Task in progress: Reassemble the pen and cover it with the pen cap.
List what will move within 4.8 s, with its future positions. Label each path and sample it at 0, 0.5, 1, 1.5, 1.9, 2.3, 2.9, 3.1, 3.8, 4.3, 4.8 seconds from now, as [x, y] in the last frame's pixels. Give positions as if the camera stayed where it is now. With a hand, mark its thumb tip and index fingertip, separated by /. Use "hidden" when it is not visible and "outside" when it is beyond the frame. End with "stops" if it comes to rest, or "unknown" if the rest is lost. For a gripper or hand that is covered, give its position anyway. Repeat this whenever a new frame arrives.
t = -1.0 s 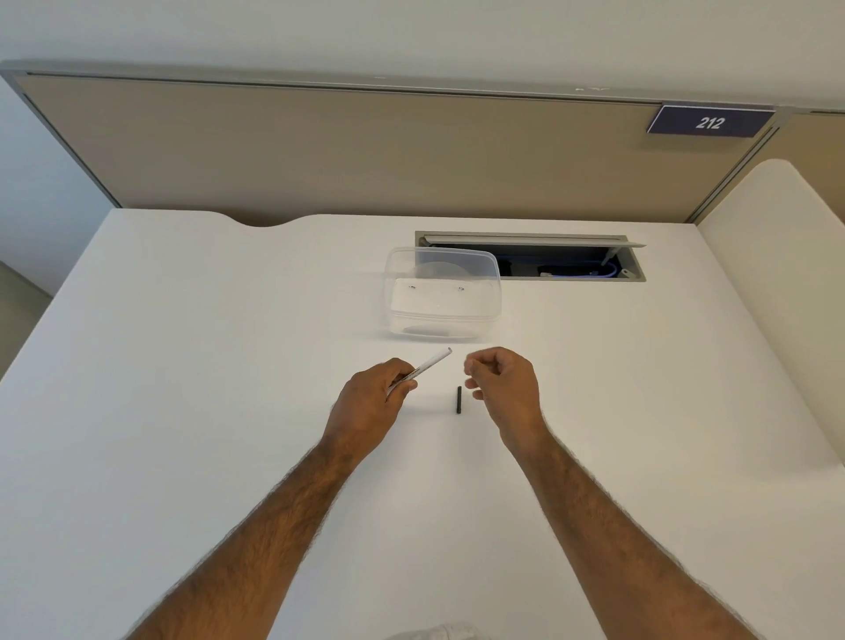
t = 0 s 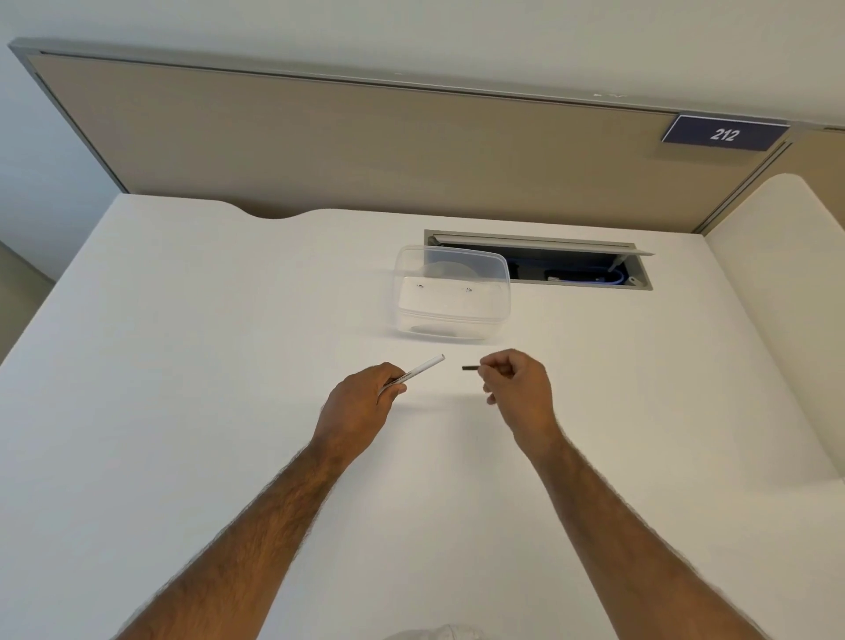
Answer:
white pen with black cap: [399, 381] [405, 383] [408, 385] [415, 387] [420, 387] [427, 382] [430, 379] [427, 379] [431, 375] stops
left hand: [398, 381]/[398, 386] [404, 384]/[405, 388] [407, 385]/[407, 390] [412, 388]/[412, 388] [426, 387]/[425, 391] [435, 380]/[432, 389] [442, 378]/[441, 391] [446, 375]/[441, 390] [455, 371]/[449, 382] [461, 367]/[458, 381] [469, 363]/[470, 368]
right hand: [487, 374]/[482, 369] [480, 363]/[474, 356] [484, 367]/[477, 362] [478, 375]/[471, 368] [477, 376]/[467, 367] [478, 377]/[467, 373] [482, 377]/[473, 370] [484, 375]/[473, 375] [479, 368]/[478, 382] [476, 361]/[477, 383] [478, 351]/[480, 381]

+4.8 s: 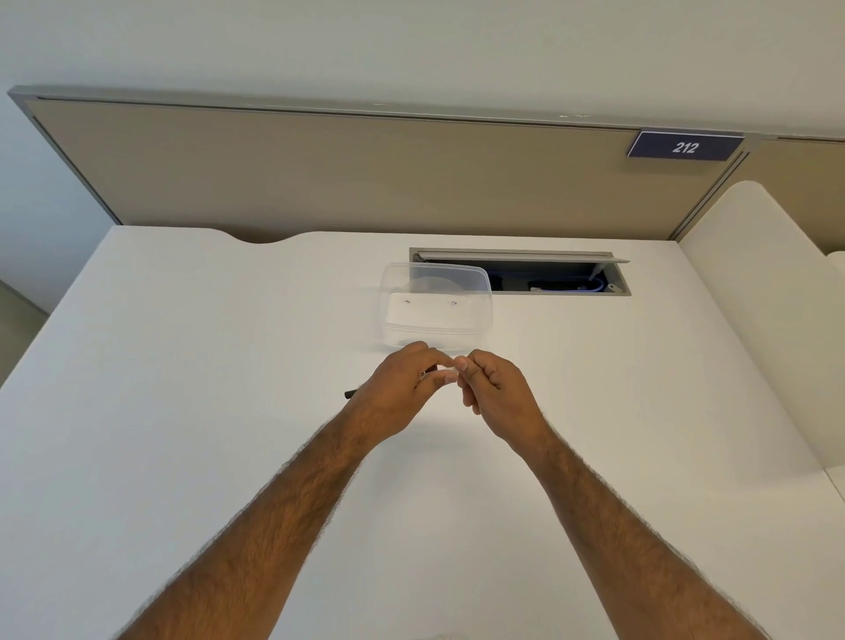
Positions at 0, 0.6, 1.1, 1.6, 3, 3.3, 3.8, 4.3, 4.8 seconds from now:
white pen with black cap: [417, 379] [411, 382] [422, 378] [424, 375] [433, 364] [433, 365] [428, 390] [435, 383] [434, 406]
left hand: [450, 371]/[452, 376] [448, 381]/[441, 384] [434, 380]/[430, 386] [436, 373]/[433, 383] [432, 365]/[431, 369] [433, 367]/[431, 370] [428, 385]/[430, 391] [408, 373]/[400, 344] [429, 383]/[429, 392]
right hand: [459, 359]/[461, 388] [457, 373]/[460, 394] [466, 367]/[471, 392] [468, 366]/[469, 380] [479, 351]/[479, 391] [477, 352]/[478, 390] [458, 391]/[454, 403] [451, 400]/[450, 404] [437, 411]/[438, 410]

